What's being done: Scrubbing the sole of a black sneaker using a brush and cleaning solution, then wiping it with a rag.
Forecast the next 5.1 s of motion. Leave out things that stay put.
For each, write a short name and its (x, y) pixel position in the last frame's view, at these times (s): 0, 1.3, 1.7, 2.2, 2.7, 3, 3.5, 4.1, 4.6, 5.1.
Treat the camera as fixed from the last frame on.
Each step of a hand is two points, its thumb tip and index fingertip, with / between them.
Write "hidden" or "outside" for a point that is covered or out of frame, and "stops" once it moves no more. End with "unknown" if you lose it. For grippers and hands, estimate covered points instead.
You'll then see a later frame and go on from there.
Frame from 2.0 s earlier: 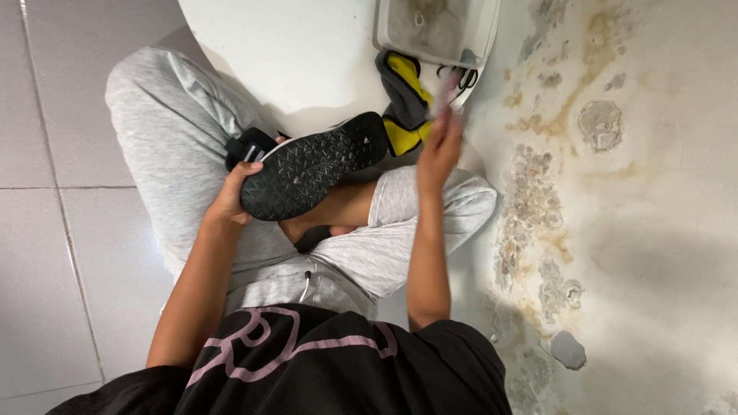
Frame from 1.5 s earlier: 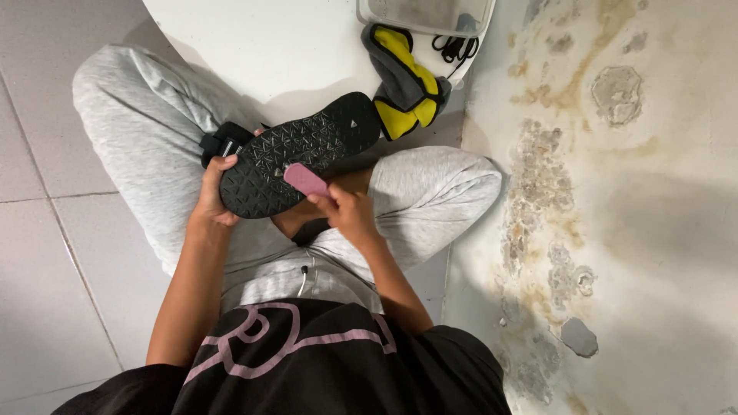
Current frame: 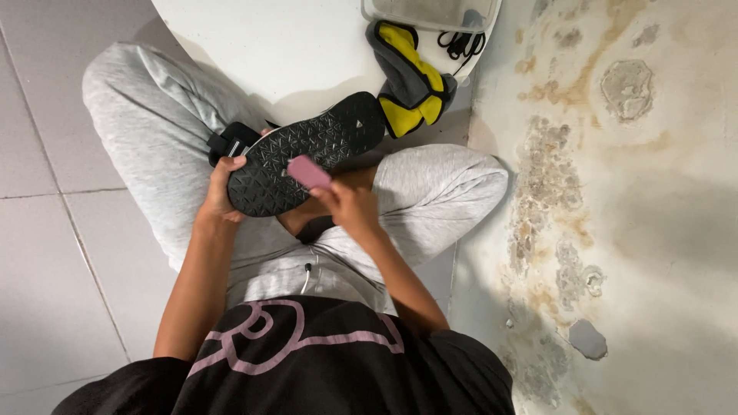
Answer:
black sneaker: (304, 153) (305, 161) (311, 164) (313, 165) (307, 170) (311, 167) (312, 162) (310, 167) (309, 161) (308, 158)
pink scrub brush: (312, 175) (334, 146) (340, 145) (298, 172) (339, 142) (314, 161) (291, 172) (349, 140) (315, 173) (304, 181)
left hand: (244, 147)/(274, 147) (249, 153)/(272, 154) (263, 174)/(271, 164) (271, 189)/(269, 158) (277, 187)/(274, 152) (276, 190)/(275, 156) (271, 185)/(269, 159) (267, 180)/(266, 155) (259, 168)/(273, 157) (251, 161)/(274, 163)
right hand: (310, 192)/(331, 203) (330, 164)/(345, 174) (331, 163)/(347, 178) (293, 195)/(318, 204) (336, 161)/(354, 178) (307, 182)/(330, 191) (284, 196)/(309, 202) (336, 158)/(348, 173) (305, 188)/(329, 197) (298, 202)/(321, 207)

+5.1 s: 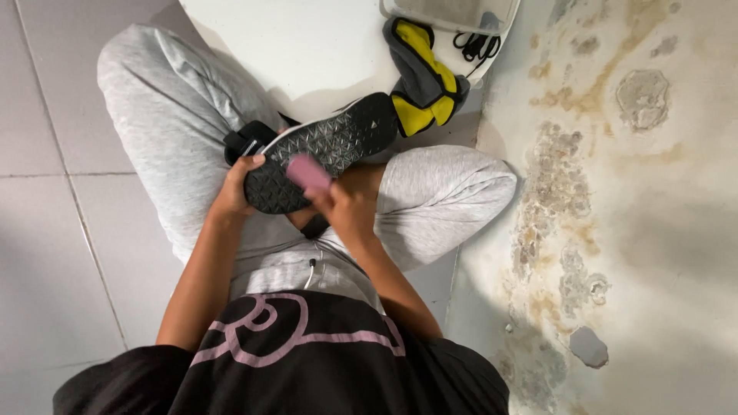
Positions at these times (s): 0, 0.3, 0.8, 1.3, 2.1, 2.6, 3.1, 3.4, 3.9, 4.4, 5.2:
pink scrub brush: (312, 176) (322, 171) (337, 158) (317, 180) (354, 162) (319, 171) (337, 131) (358, 158) (347, 120) (366, 149) (300, 143)
left hand: (263, 153)/(285, 156) (261, 153)/(280, 155) (261, 152)/(281, 153) (260, 143)/(282, 149) (249, 141)/(272, 143) (256, 136)/(281, 137) (247, 148)/(270, 147) (253, 136)/(276, 137) (256, 148)/(273, 152) (259, 143)/(280, 144) (257, 150)/(280, 149)
right hand: (306, 197)/(329, 203) (309, 189)/(332, 202) (330, 177)/(351, 191) (311, 201)/(335, 210) (350, 178)/(369, 192) (312, 190)/(336, 197) (331, 152)/(355, 168) (349, 174)/(372, 194) (338, 135)/(361, 156) (361, 160)/(383, 129) (304, 169)/(298, 162)

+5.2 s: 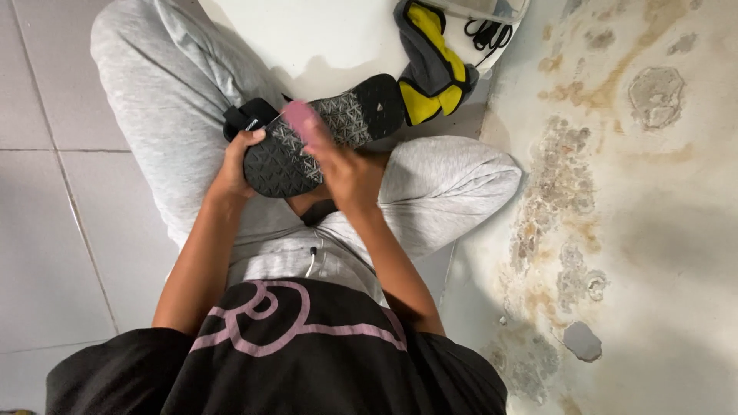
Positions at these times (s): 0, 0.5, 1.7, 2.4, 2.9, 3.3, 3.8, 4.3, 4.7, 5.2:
pink scrub brush: (308, 127) (317, 111) (311, 141) (288, 139) (275, 130) (321, 178) (337, 187) (354, 124) (334, 114) (327, 151)
right hand: (310, 154)/(305, 146) (316, 134)/(317, 108) (312, 162)/(314, 149) (293, 164)/(288, 141) (293, 143)/(291, 115) (322, 197)/(320, 177) (338, 204)/(339, 185) (348, 143)/(354, 120) (327, 133)/(333, 102) (323, 170)/(325, 164)

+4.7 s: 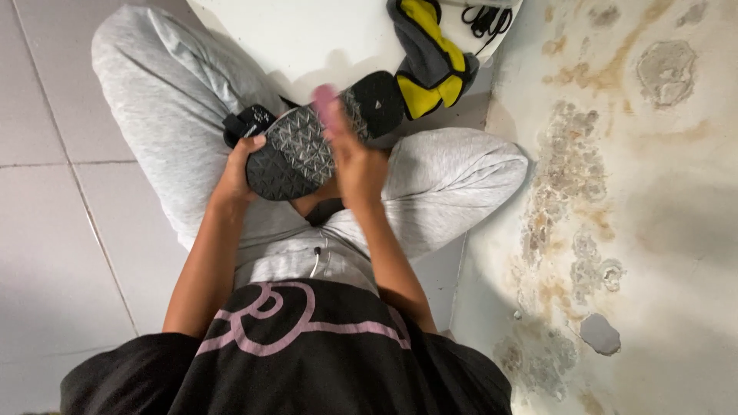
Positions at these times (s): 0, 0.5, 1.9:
pink scrub brush: (330, 112) (326, 149) (396, 82)
right hand: (324, 131)/(327, 99) (324, 168)/(325, 162) (387, 104)/(417, 73)

